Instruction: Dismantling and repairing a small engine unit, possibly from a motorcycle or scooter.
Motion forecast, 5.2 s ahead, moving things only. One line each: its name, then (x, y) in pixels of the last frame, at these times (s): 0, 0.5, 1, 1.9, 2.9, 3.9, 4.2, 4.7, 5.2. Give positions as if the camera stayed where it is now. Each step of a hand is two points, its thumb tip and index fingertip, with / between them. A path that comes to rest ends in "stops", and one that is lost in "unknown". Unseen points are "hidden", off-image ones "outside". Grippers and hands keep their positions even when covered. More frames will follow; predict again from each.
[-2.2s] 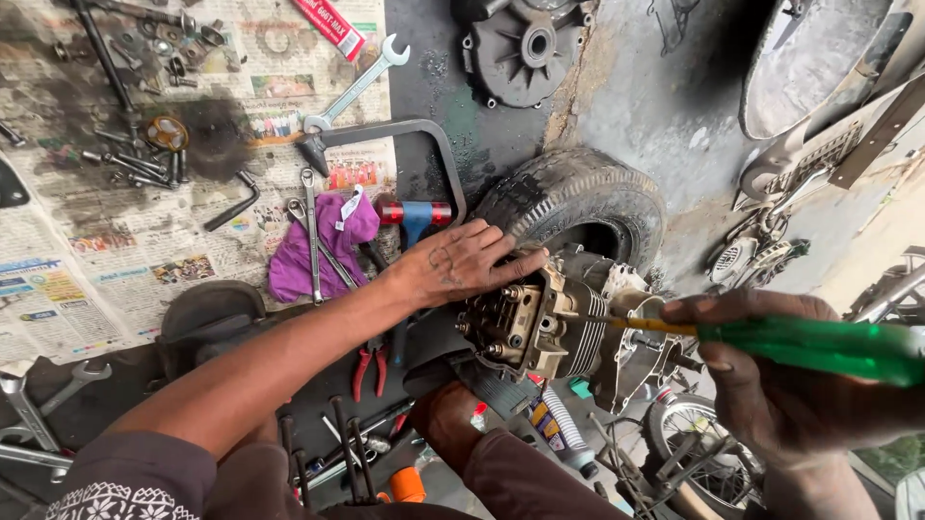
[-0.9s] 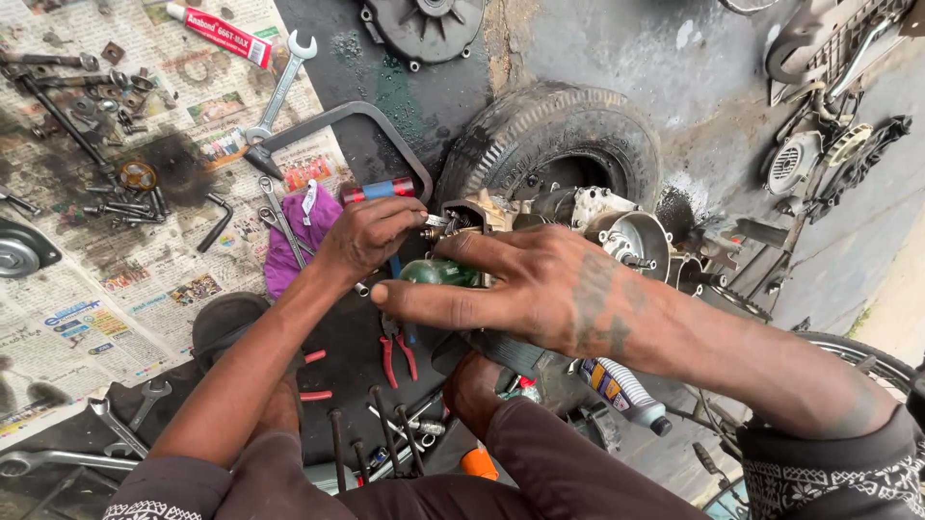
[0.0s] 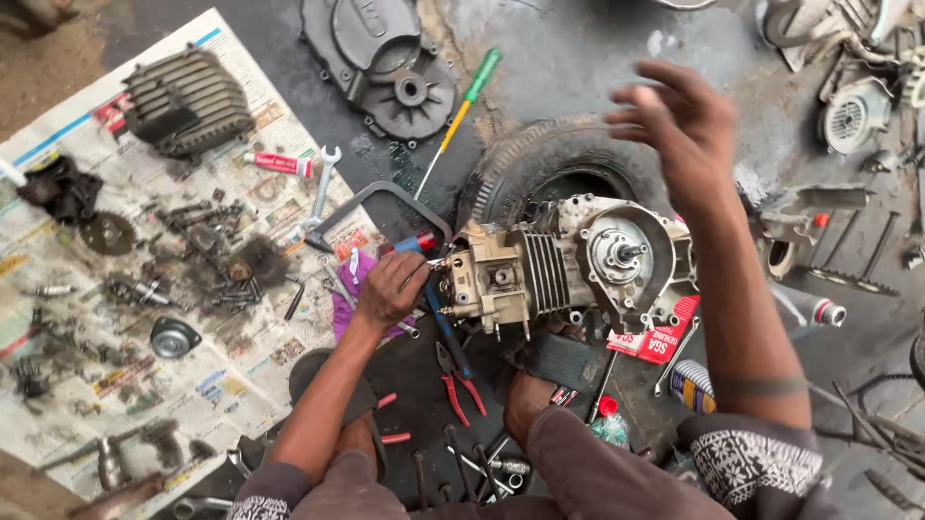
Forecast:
small engine block: (567, 269) (535, 255) (511, 246) (522, 198) (493, 164) (533, 78) (517, 94) (542, 83) (565, 75)
timing chain: (437, 264) (410, 251) hidden hidden (393, 255) hidden hidden (421, 220) (429, 218)
left hand: (417, 277)/(423, 265) (409, 256)/(409, 242) (402, 259)/(415, 255) (397, 246)/(410, 241) (397, 259)/(407, 256) (434, 195)/(431, 175) (430, 223)/(408, 202) (416, 232)/(400, 222) (425, 226)/(406, 211)
right hand: (642, 98)/(639, 73) (682, 290)/(669, 293) (648, 295)/(633, 296) (680, 217)/(683, 233) (673, 157)/(675, 158) (593, 338)/(604, 300) (506, 311)/(518, 276) (473, 309)/(486, 295) (476, 295)/(484, 271)

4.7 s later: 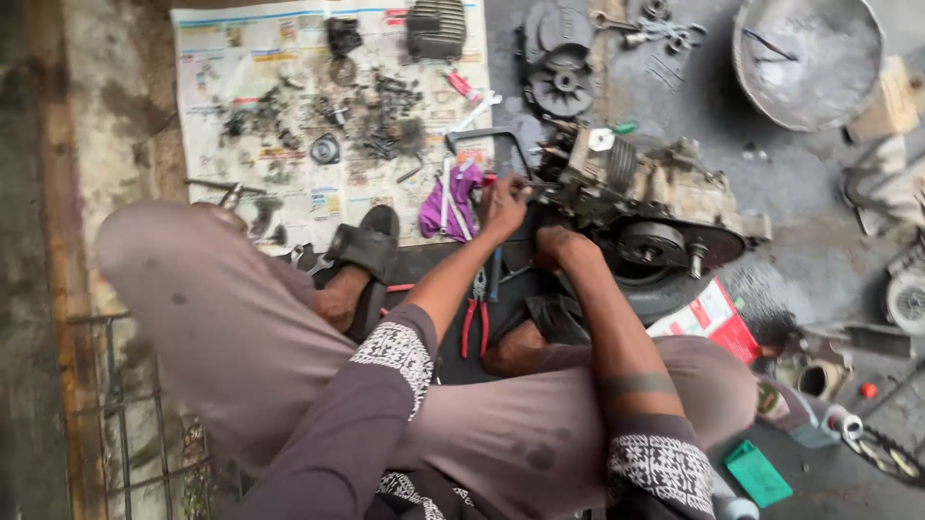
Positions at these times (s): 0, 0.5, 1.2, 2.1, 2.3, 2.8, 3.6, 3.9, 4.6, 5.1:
small steel pin: hidden hidden hidden hidden hidden hidden hidden (520, 187) (528, 140) (528, 140)
left hand: (531, 191)/(524, 182) (533, 206)/(526, 193) (446, 137)/(437, 89) (373, 105)/(360, 68) (349, 102)/(334, 62) (359, 106)/(355, 63) (455, 168)/(469, 151) (463, 174)/(484, 160) (472, 166)/(487, 161) (494, 161)/(501, 160)
right hand: (540, 262)/(553, 263) (544, 268)/(556, 262) (508, 210)/(526, 205) (295, 96)/(298, 93) (299, 94)/(300, 91) (322, 105)/(324, 99) (472, 177)/(475, 169) (521, 175)/(524, 173) (529, 158)/(532, 164) (526, 157)/(532, 163)

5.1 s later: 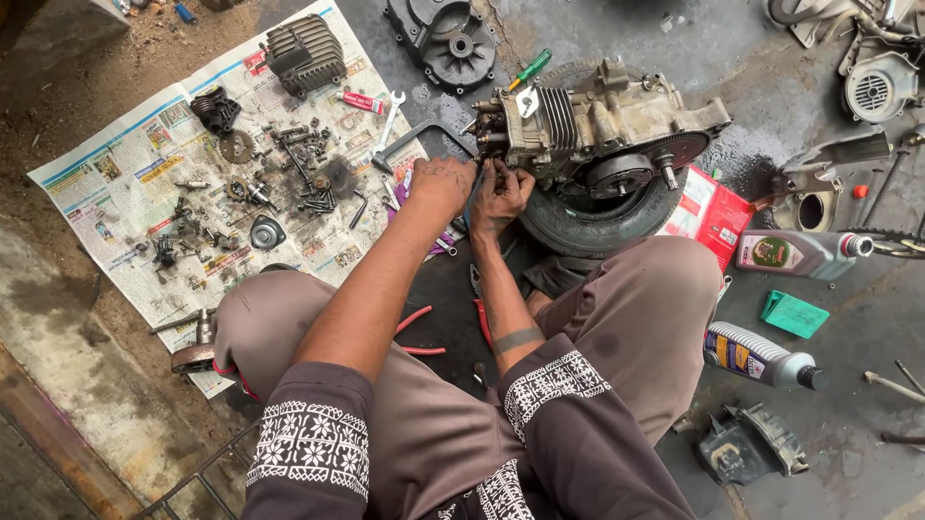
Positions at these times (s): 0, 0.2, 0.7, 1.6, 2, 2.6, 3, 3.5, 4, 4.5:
toothed cam sprocket: (237, 147) (237, 147) (237, 147) (237, 147) (237, 147) (224, 141) (221, 144) (488, 179) (614, 206) (586, 170)
left hand: (461, 181)/(466, 174) (459, 174)/(465, 160) (469, 157)/(479, 132) (369, 142)/(359, 75) (150, 238)/(78, 178) (161, 264)/(120, 203) (191, 197)/(160, 157) (444, 168)/(451, 139) (561, 209)/(560, 175) (544, 157)/(544, 137)
right hand: (490, 161)/(498, 162) (489, 163)/(497, 163) (494, 167)/(503, 177) (404, 247)/(408, 244) (309, 233)/(313, 230) (251, 160)/(268, 127) (243, 144)/(246, 134) (503, 167)/(497, 109) (609, 173)/(607, 133) (900, 168)/(883, 169)

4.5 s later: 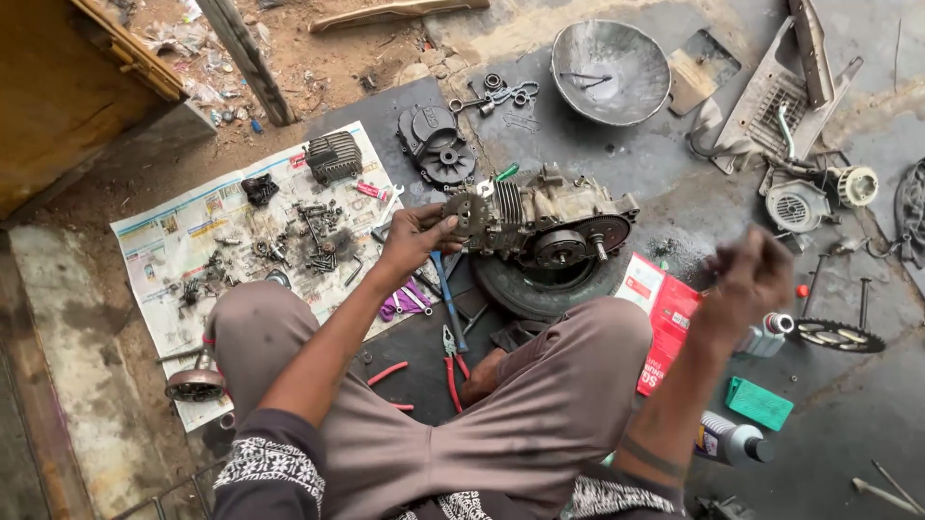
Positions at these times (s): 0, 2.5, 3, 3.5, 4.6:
toothed cam sprocket: (465, 217) (519, 194) (525, 198) (524, 195) (497, 200)
left hand: (457, 220)/(464, 210) (523, 209)/(527, 198) (526, 210)/(532, 199) (526, 203)/(533, 192) (491, 182)/(519, 182)

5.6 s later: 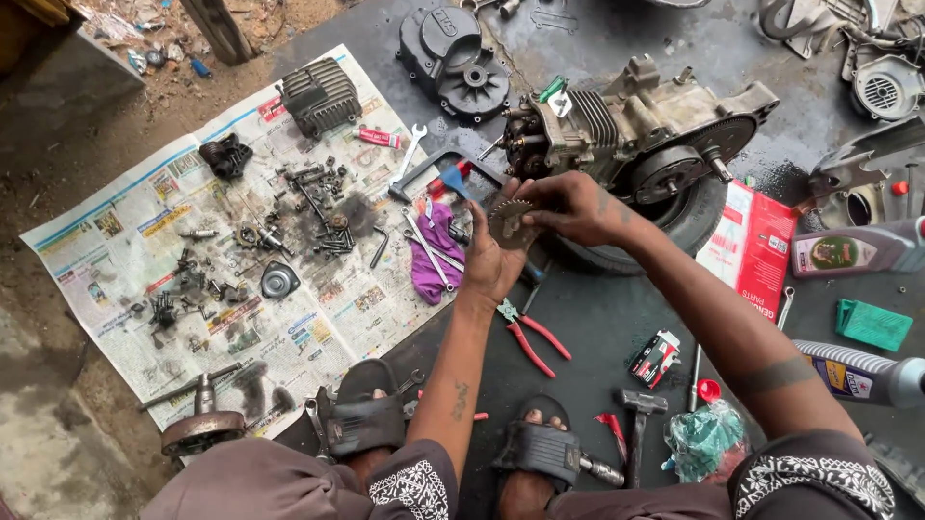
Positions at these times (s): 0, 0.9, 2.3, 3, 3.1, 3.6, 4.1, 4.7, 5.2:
toothed cam sprocket: (513, 222) (583, 163) (520, 168) (516, 176) (514, 176) (509, 181) (514, 178) (519, 175) (535, 178)
timing chain: hidden (523, 177) (503, 177) (503, 176) (502, 177) (498, 180) (505, 178) (514, 175) (532, 170)
left hand: (466, 198)/(510, 178) (515, 185)/(506, 177) (519, 188)/(518, 172) (522, 196)/(516, 168) (523, 198)/(518, 166) (523, 201)/(516, 173) (520, 182)/(518, 179) stops
right hand: (530, 214)/(519, 190) (599, 156)/(592, 140) (528, 157)/(516, 147) (518, 159)/(518, 160) (516, 161)/(526, 160) (517, 170)/(525, 173) (524, 179)/(534, 177) (527, 169)/(528, 165) (535, 214)/(541, 195)

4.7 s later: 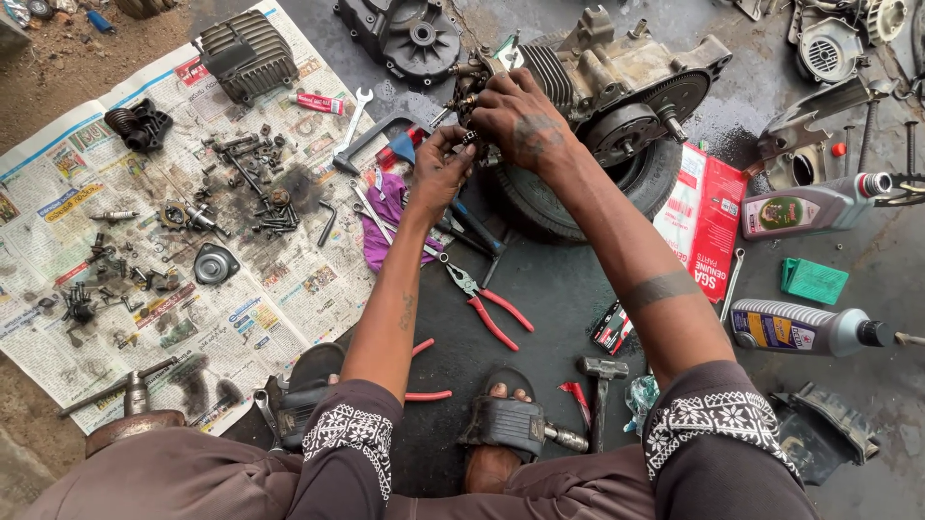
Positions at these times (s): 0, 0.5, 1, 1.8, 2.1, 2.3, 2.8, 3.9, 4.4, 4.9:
timing chain: (468, 137) (487, 132) (481, 125) (482, 128) (483, 128) (481, 127) (479, 121) (480, 119) stops
left hand: (480, 150)/(472, 135) (482, 144)/(469, 135) (481, 136)/(472, 126) (475, 158)/(464, 146) (475, 156)/(468, 143) (478, 154)/(470, 142) (476, 148)/(468, 140) (477, 153)/(466, 140) (475, 146)/(458, 125) (471, 132)/(461, 123)
right hand: (482, 130)/(483, 125) (492, 180)/(499, 159) (480, 202)/(505, 129) (476, 202)/(508, 128) (474, 203)/(506, 130) (474, 206)/(500, 131) (477, 203)/(497, 128) (473, 208)/(498, 132) (471, 210)/(494, 134) (505, 209)/(504, 164)

